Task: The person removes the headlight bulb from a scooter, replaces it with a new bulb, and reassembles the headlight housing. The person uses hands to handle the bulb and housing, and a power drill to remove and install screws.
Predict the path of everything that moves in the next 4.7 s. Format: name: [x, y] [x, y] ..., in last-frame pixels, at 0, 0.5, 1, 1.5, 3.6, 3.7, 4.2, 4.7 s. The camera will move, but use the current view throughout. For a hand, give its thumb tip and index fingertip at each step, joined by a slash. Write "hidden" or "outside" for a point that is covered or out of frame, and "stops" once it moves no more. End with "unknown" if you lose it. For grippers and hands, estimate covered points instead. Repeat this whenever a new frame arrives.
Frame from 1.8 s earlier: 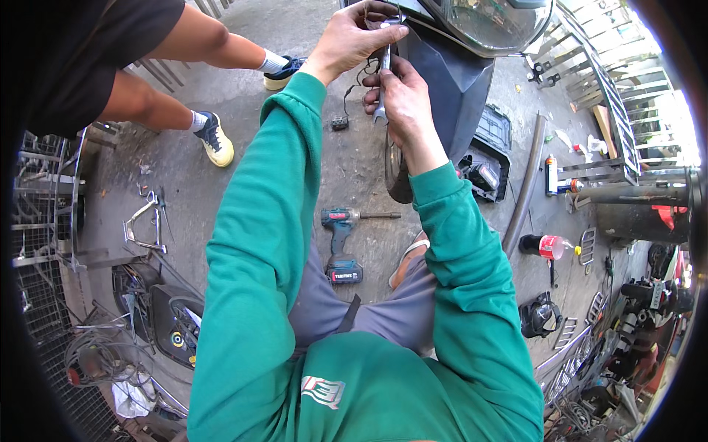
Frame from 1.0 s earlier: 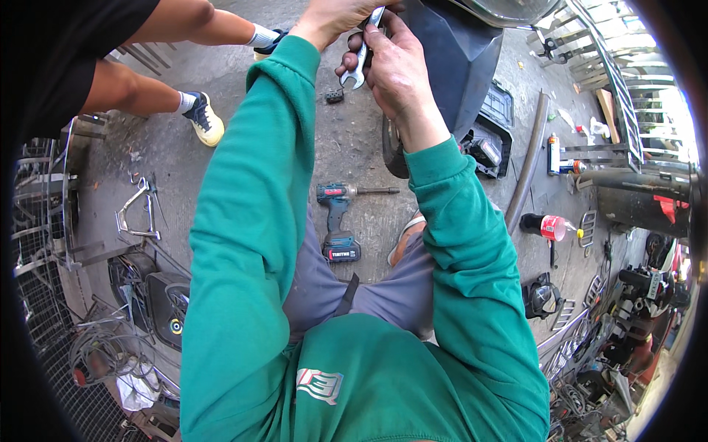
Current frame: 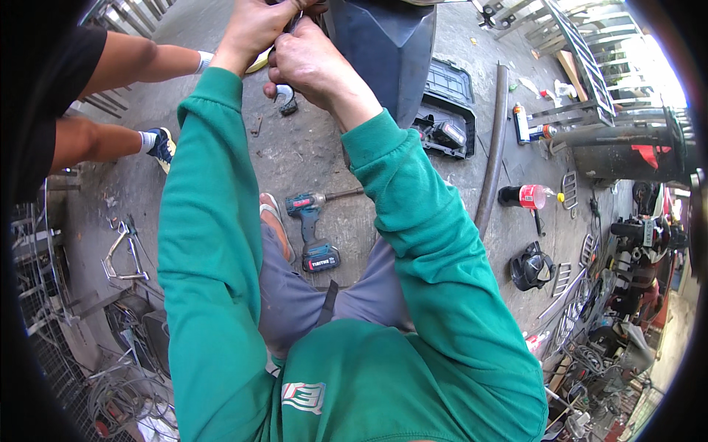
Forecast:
silver combination wrench: [285, 61] [286, 62] [291, 59] [292, 104] hidden hidden hidden [366, 207]
left hand: outside outside outside [284, 49]/[290, 50] [252, 275]/[213, 249] [245, 286]/[220, 259] [236, 262]/[236, 255] [232, 305]/[226, 290]
right hand: [272, 47]/[268, 40] [273, 48]/[273, 35] [273, 49]/[265, 37] [278, 107]/[275, 115] [325, 211]/[326, 209] [325, 214]/[327, 212] [355, 213]/[361, 207] [295, 94]/[307, 86]

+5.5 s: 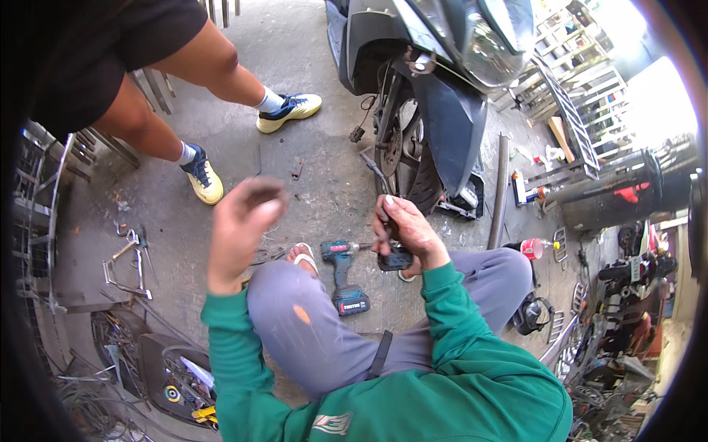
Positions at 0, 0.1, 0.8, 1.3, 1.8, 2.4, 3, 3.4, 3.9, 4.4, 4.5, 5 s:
small black auxiliary light with cable: [394, 260] [410, 267] [515, 200] [533, 185] [547, 191] [471, 191] [498, 195] [514, 198] [517, 184] [520, 185] [532, 173] [545, 153]
left hand: [264, 205]/[270, 183] [323, 154]/[320, 133] [396, 68]/[409, 56] [384, 43]/[405, 43] [383, 48]/[394, 45] [380, 45]/[397, 43] [374, 46]/[389, 44] [371, 48]/[388, 45] [427, 114]/[428, 105] [523, 186]/[522, 172] [523, 174]/[525, 160] [527, 142]/[533, 131]
right hand: [381, 203]/[382, 219] [396, 206]/[396, 223] [523, 138]/[511, 148] [547, 143]/[538, 144] [545, 157]/[541, 156] [502, 179]/[506, 184] [503, 175]/[509, 171] [522, 148]/[522, 158] [530, 136]/[530, 145] [544, 159]/[540, 148] [550, 169]/[540, 156] [544, 168]/[548, 146]

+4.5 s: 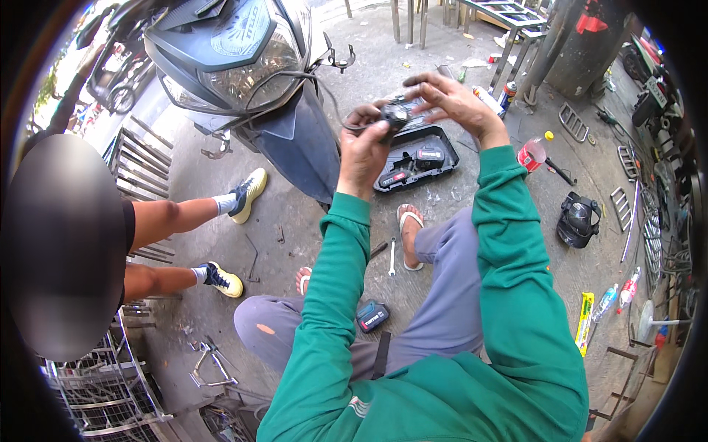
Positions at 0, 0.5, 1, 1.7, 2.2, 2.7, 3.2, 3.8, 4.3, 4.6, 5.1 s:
small black auxiliary light with cable: [395, 115] [381, 87] [370, 85] [401, 17] [389, 16] [387, 23] [359, 29] [348, 33] [347, 37] [355, 35] [353, 42]
left hand: [386, 125]/[376, 110] [344, 102]/[356, 79] [348, 95]/[346, 77] [335, 112]/[329, 109] [356, 98]/[353, 98] [346, 78]/[343, 74] [327, 85]/[325, 78] [353, 76]/[337, 71] [366, 74]/[348, 72] [363, 78]/[355, 78] [340, 56]/[357, 48]
right hand: [409, 91]/[402, 84] [393, 101]/[385, 73] [381, 94]/[375, 68] [393, 17]/[409, 5] [381, 18]/[397, 8] [376, 22]/[395, 15] [350, 31]/[364, 18] [338, 37]/[352, 24] [336, 36]/[351, 26] [341, 35]/[356, 25] [341, 34]/[359, 24]

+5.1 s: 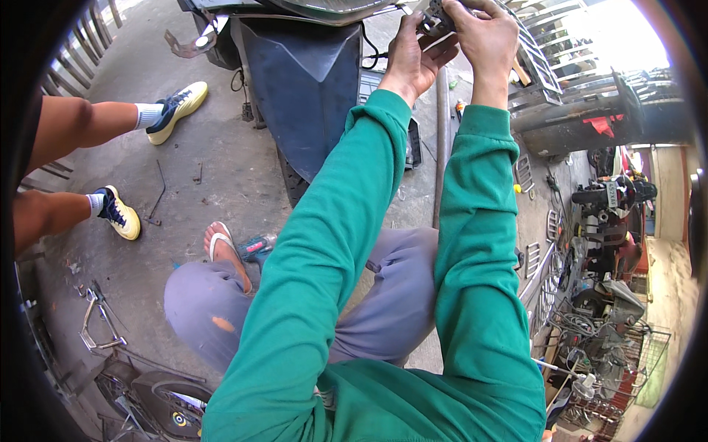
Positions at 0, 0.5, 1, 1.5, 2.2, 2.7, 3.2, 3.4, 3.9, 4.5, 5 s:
small black auxiliary light with cable: [445, 13] [451, 20] [456, 26] [454, 27] [451, 30] [443, 25] [440, 25] [431, 18] [417, 9] [420, 5] [426, 8]
left hand: [414, 14]/[436, 19] [419, 11]/[446, 22] [446, 26]/[447, 19] [451, 22]/[451, 21] [429, 17]/[445, 14] [427, 15]/[449, 17] [420, 13]/[442, 15] [399, 10]/[433, 16] [426, 55]/outside [441, 10]/outside [440, 14]/outside
right hand: [451, 1]/[469, 5] [449, 0]/[459, 7] outside/[460, 4] [463, 3]/[454, 3] [453, 4]/[461, 7] [449, 7]/[463, 10] [441, 9]/[451, 11] [498, 23]/[474, 20] [419, 37]/[417, 17] [415, 25]/[424, 9] [418, 26]/[431, 13]

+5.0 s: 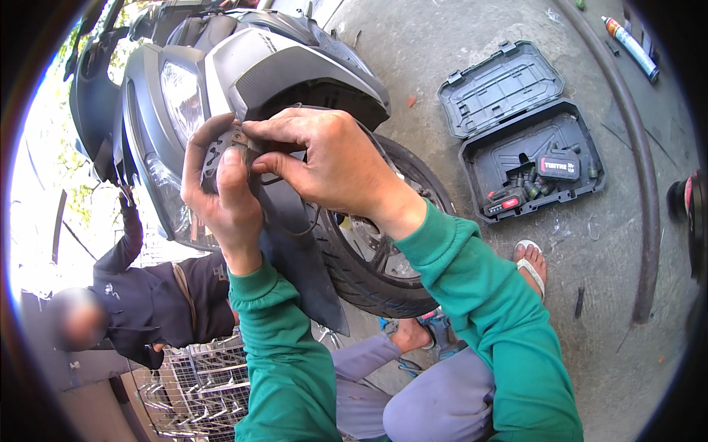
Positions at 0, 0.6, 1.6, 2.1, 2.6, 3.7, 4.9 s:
left hand: [231, 151]/[229, 117] [157, 256]/[139, 178] [290, 346]/[283, 329] [304, 383]/[295, 364] [314, 415]/[317, 404] [397, 329]/[392, 325] [395, 342]/[396, 341]
right hand: [261, 163]/[250, 127] [380, 160]/[384, 102] [491, 232]/[509, 193] [515, 296]/[526, 286] [521, 294]/[534, 287] [395, 300]/[397, 294] [407, 320]/[408, 315]

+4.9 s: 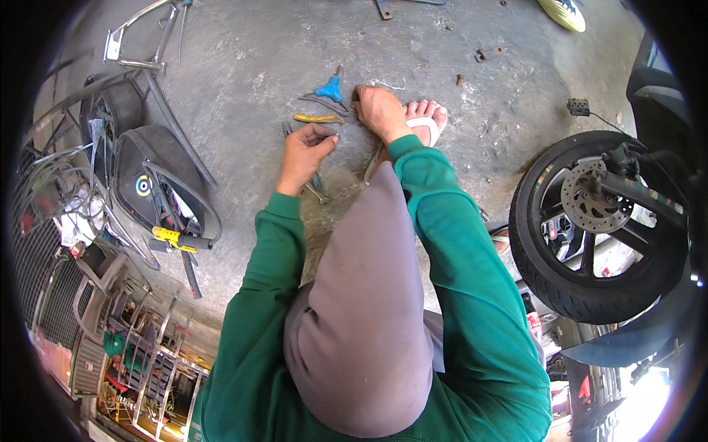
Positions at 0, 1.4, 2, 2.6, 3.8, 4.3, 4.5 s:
small metal screw: hidden hidden hidden [615, 407] [650, 357] stops
left hand: [335, 138]/[332, 134] outside [623, 403]/[628, 396] [612, 412]/[620, 400] [639, 368]/[663, 360] [637, 372]/[662, 363] [640, 365]/[661, 363]
right hand: [355, 105]/[360, 98] outside [616, 402]/[622, 400] [608, 406]/[611, 410] [647, 356]/[652, 352] stops

